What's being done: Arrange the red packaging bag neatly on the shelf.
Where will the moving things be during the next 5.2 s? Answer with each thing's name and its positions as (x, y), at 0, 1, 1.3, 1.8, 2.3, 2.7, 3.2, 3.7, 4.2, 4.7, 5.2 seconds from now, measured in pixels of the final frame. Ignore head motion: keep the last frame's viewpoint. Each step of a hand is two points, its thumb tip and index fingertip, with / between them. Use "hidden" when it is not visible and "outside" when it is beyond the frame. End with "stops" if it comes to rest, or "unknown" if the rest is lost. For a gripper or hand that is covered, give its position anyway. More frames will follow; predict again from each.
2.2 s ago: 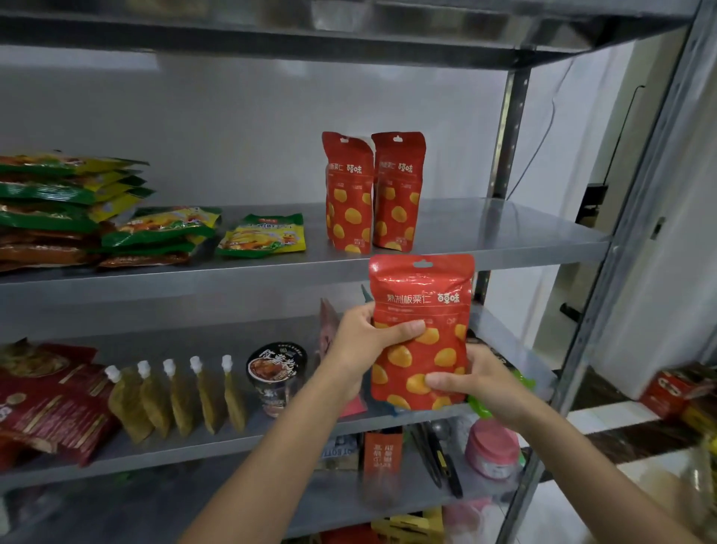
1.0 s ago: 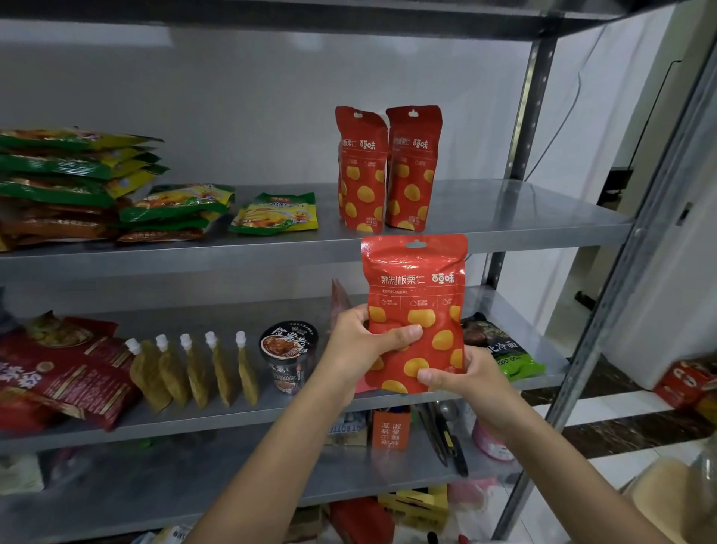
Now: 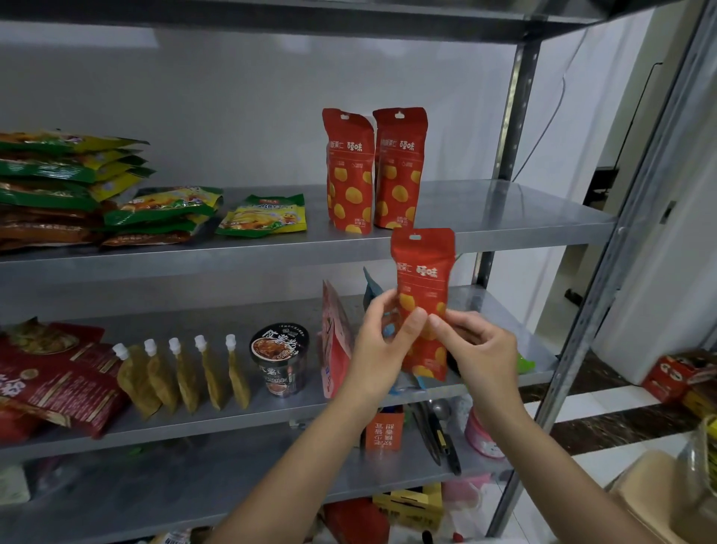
red chestnut snack pouch: (422, 303) (410, 300) (410, 300) (408, 296) (428, 291) (417, 280) (448, 291) (489, 162) (453, 170) (453, 170) hidden
left hand: (429, 308)/(411, 288) (413, 307)/(400, 292) (415, 305)/(401, 292) (419, 322)/(404, 304) (414, 311)/(386, 286) (443, 281)/(429, 273) (431, 285)/(437, 282) (371, 264)/(336, 221) (369, 262)/(338, 215) (203, 403)/(171, 380) outside
right hand: (430, 317)/(429, 311) (410, 360)/(411, 337) (416, 358)/(414, 339) (416, 352)/(412, 332) (423, 317)/(434, 309) (421, 318)/(426, 295) (443, 326)/(444, 303) (460, 184)/(490, 172) (444, 211)/(482, 198) (267, 394)/(276, 337) outside

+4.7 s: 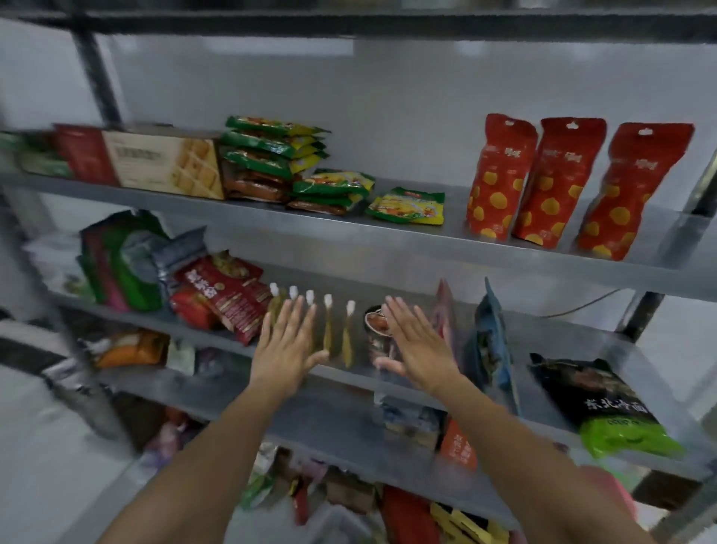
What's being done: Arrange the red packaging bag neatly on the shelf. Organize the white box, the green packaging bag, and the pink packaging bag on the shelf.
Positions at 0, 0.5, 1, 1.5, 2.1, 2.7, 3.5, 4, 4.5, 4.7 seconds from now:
white and green coconut water box: (56, 262) (56, 262) (56, 262) (56, 262) (56, 262) (56, 262) (74, 245) (63, 241) (37, 252) (38, 252)
left hand: (327, 343)/(307, 319) (6, 397)/(6, 341) outside outside (8, 201)/outside outside (7, 182)/outside stops
right hand: (375, 356)/(392, 314) (50, 381)/(121, 317) outside/(38, 295) outside/(19, 238) (56, 261)/(88, 229) (63, 266)/(90, 234) (71, 253)/(105, 234) (65, 238)/(98, 239) (26, 265)/(61, 240) (32, 276)/(60, 242)

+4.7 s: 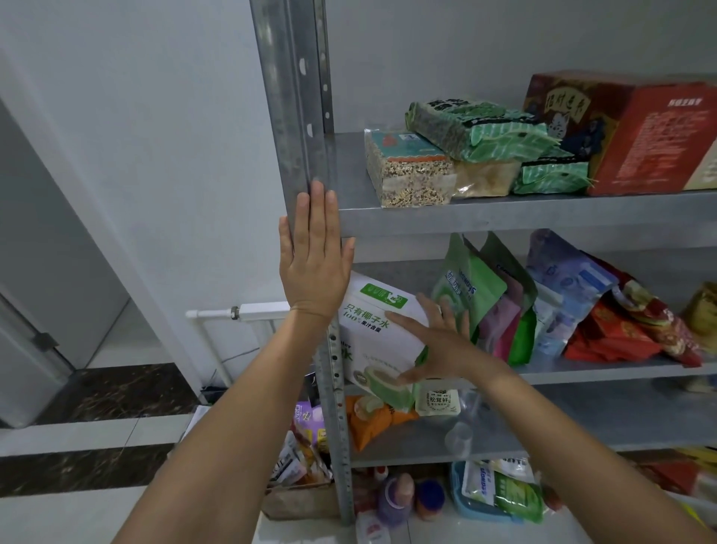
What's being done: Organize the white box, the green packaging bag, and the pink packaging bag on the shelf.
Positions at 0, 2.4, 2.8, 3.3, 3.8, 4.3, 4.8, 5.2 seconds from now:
white and green coconut water box: (381, 339) (443, 400) (411, 405) (438, 423) (493, 439) (531, 437) (522, 437) (516, 430)
left hand: (348, 234)/(323, 197) (316, 345)/(363, 360) (283, 350)/(330, 362) (329, 374)/(340, 373) (497, 410)/(427, 376) (514, 446)/(492, 414) (517, 453)/(503, 432) (507, 432)/(499, 424)
right hand: (396, 379)/(388, 310) (520, 413)/(514, 459) (498, 491)/(487, 455) (528, 392)/(486, 416) (557, 416)/(551, 415) (636, 419)/(564, 404) (562, 420)/(554, 435) (561, 401)/(535, 396)

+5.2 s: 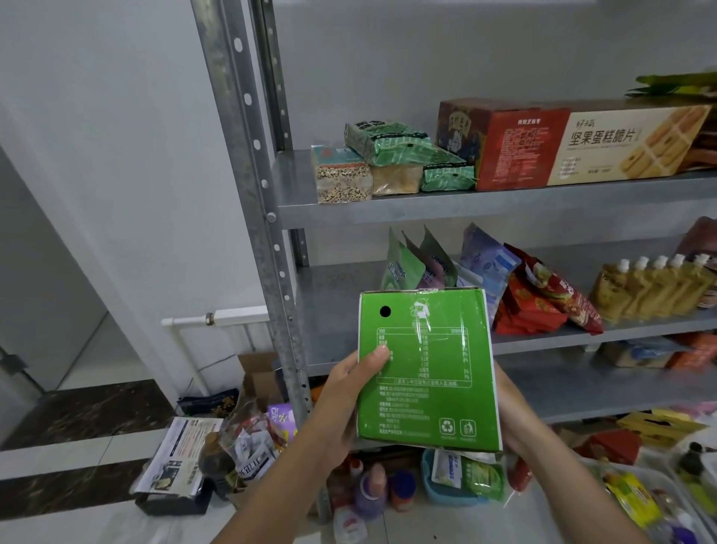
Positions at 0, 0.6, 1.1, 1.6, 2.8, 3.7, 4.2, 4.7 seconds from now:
white and green coconut water box: (427, 369) (416, 364) (416, 366) (401, 362) (390, 364) (364, 356) (354, 374) (343, 344)
left hand: (396, 349)/(403, 354) (337, 345)/(335, 319) (364, 331)/(334, 309) (328, 331)/(310, 300) (358, 346)/(322, 304) (340, 388)/(322, 304) (318, 385)/(326, 334) (291, 325)/(264, 290)
right hand: (465, 348)/(450, 349) (477, 356)/(483, 361) (462, 361)/(473, 328) (443, 391)/(470, 310) (441, 379)/(438, 347) (409, 375)/(418, 313) (401, 388)/(382, 303) (377, 375)/(385, 302)

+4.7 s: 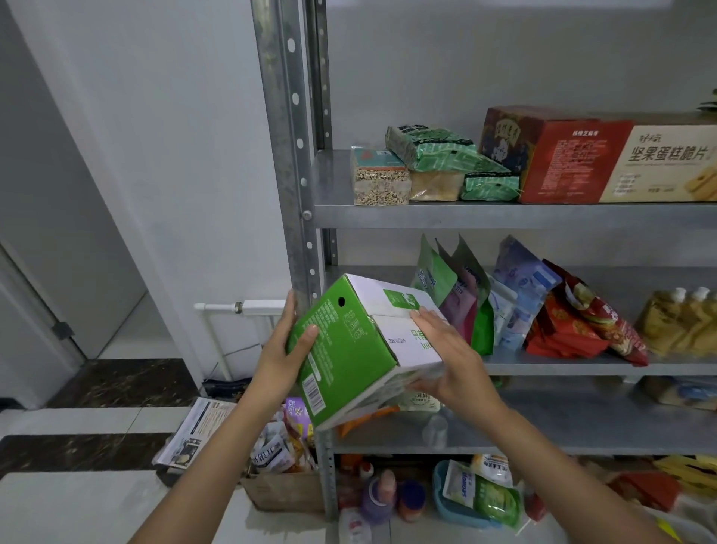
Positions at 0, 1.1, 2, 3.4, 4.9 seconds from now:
white and green coconut water box: (366, 348) (378, 283) (359, 290) (353, 309) (353, 309)
green Seaways laundry pod bag: (434, 273) (434, 273) (434, 273) (425, 281) (519, 336)
left hand: (317, 324)/(293, 286) (332, 220)/(302, 181) (329, 218)/(308, 179) (324, 228)/(304, 195) (451, 376)/(440, 332)
right hand: (398, 384)/(413, 310) (398, 323)/(407, 271) (378, 332)/(368, 279) (428, 318)/(436, 312) (539, 365)/(534, 351)

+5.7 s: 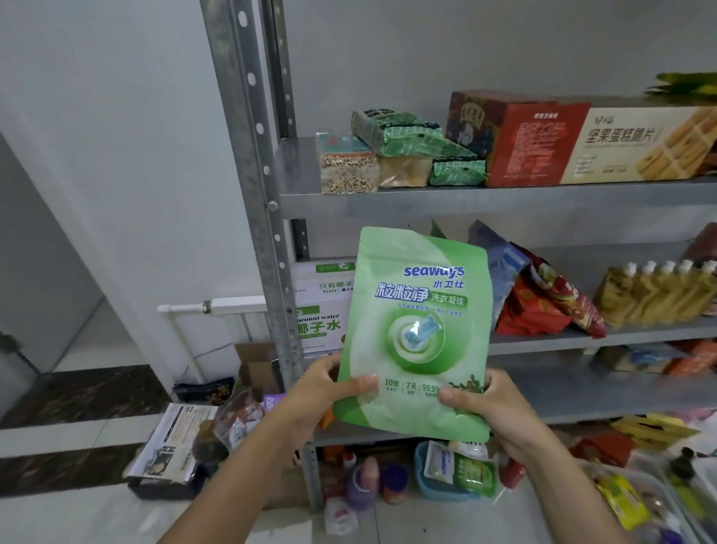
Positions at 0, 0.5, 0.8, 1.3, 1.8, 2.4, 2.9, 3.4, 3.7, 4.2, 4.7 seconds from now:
green Seaways laundry pod bag: (417, 333) (401, 332) (409, 325) (418, 327) (420, 298) (450, 367) (449, 366) (461, 351) (456, 350) (439, 334) (441, 333)
left hand: (385, 383)/(376, 364) (368, 371)/(365, 363) (374, 367)/(371, 352) (385, 368)/(378, 348) (451, 345)/(421, 362) (428, 353)/(450, 365) (427, 352)/(447, 367) (444, 371)/(438, 413) (429, 369)/(448, 386) (386, 366)/(410, 366) (384, 329)/(367, 332)
right hand: (442, 411)/(430, 386) (429, 396)/(419, 368) (438, 387)/(431, 371) (456, 361)/(447, 373) (451, 355)/(442, 386) (460, 320)/(456, 370) (472, 322)/(453, 369) (491, 325)/(464, 355) (489, 318)/(460, 357) (472, 343)/(458, 347) (473, 347)/(465, 349)

